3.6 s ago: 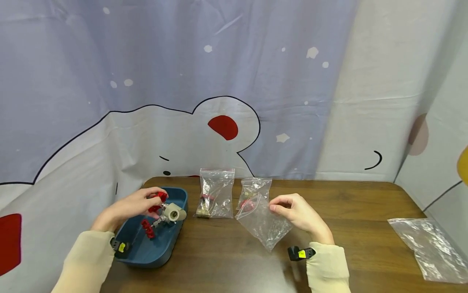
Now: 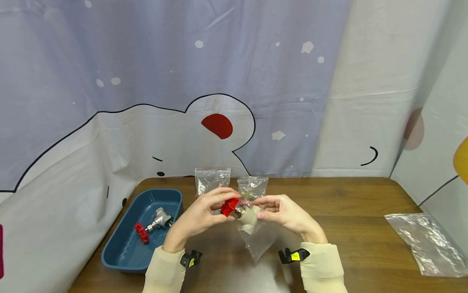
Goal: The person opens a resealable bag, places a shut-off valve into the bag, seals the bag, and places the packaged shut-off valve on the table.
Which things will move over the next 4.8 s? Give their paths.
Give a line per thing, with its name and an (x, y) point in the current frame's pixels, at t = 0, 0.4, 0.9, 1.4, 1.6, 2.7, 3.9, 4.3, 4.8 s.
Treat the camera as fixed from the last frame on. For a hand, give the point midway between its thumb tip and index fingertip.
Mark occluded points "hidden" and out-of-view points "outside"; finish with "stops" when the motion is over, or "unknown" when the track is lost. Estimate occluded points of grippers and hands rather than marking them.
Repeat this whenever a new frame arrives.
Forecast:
beige shut-off valve with red handwheel: (243, 214) (248, 223) (249, 223) (248, 222) (248, 222) (247, 228) (245, 215) stops
clear resealable plastic bag: (257, 230) (258, 232) (259, 230) (259, 230) (259, 231) (249, 234) (246, 220) stops
left hand: (238, 207) (244, 214) (248, 214) (248, 211) (249, 212) (248, 218) (240, 200) stops

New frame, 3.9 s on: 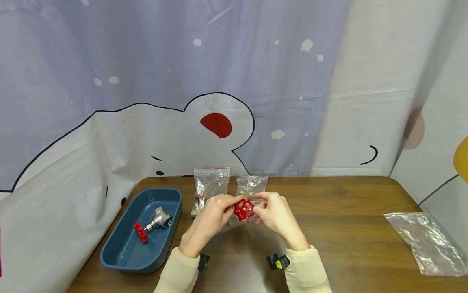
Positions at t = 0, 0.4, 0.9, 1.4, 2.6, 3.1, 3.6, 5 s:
beige shut-off valve with red handwheel: (244, 215) (244, 214) (245, 214) (243, 214) (240, 209) (240, 207) (242, 223) (253, 225)
clear resealable plastic bag: (245, 220) (245, 218) (245, 218) (243, 216) (240, 211) (240, 208) (242, 225) (253, 226)
left hand: (239, 200) (240, 198) (240, 198) (237, 202) (237, 196) (234, 188) (240, 197) (244, 216)
right hand: (254, 203) (253, 207) (255, 207) (254, 205) (249, 198) (250, 196) (257, 207) (268, 206)

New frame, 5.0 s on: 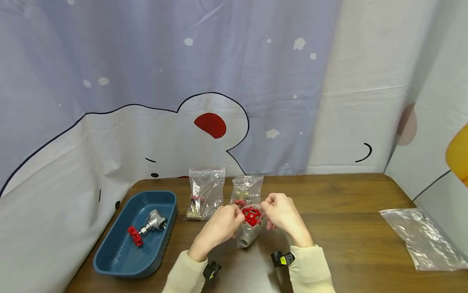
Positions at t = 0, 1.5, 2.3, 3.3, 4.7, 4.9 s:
beige shut-off valve with red handwheel: (249, 225) (263, 228) (262, 230) stops
clear resealable plastic bag: (249, 226) (262, 224) (262, 225) (261, 227) stops
left hand: (240, 217) (253, 214) (254, 209) (249, 211) stops
right hand: (264, 207) (272, 204) (270, 211) (268, 215) (252, 214) (249, 213)

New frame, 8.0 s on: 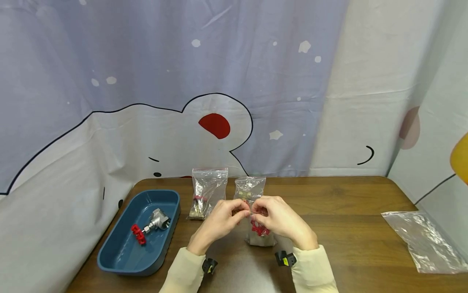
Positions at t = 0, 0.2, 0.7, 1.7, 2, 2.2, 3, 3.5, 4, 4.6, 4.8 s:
right hand: (252, 215) (252, 214) (253, 215) (258, 217) (258, 218) (261, 219) (264, 221) (265, 220) (267, 220) (270, 221) (273, 222)

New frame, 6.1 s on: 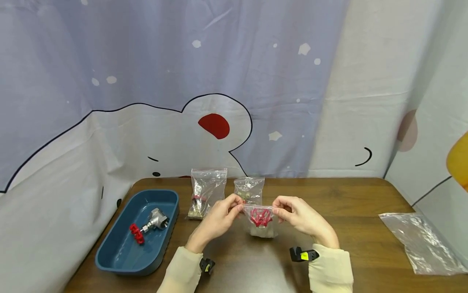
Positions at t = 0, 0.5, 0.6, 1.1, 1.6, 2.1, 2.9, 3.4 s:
beige shut-off valve with red handwheel: (262, 224) (264, 222) (267, 221) (276, 213) (280, 204) (285, 199) stops
clear resealable plastic bag: (262, 221) (264, 218) (266, 217) (275, 209) (280, 200) (285, 196) (283, 193) (283, 193)
left hand: (243, 207) (248, 196) (251, 195) (256, 194) (214, 201) (146, 211) (116, 223) (117, 224)
right hand: (272, 211) (275, 198) (278, 197) (285, 189) (289, 184) (293, 182) (291, 179) (295, 177)

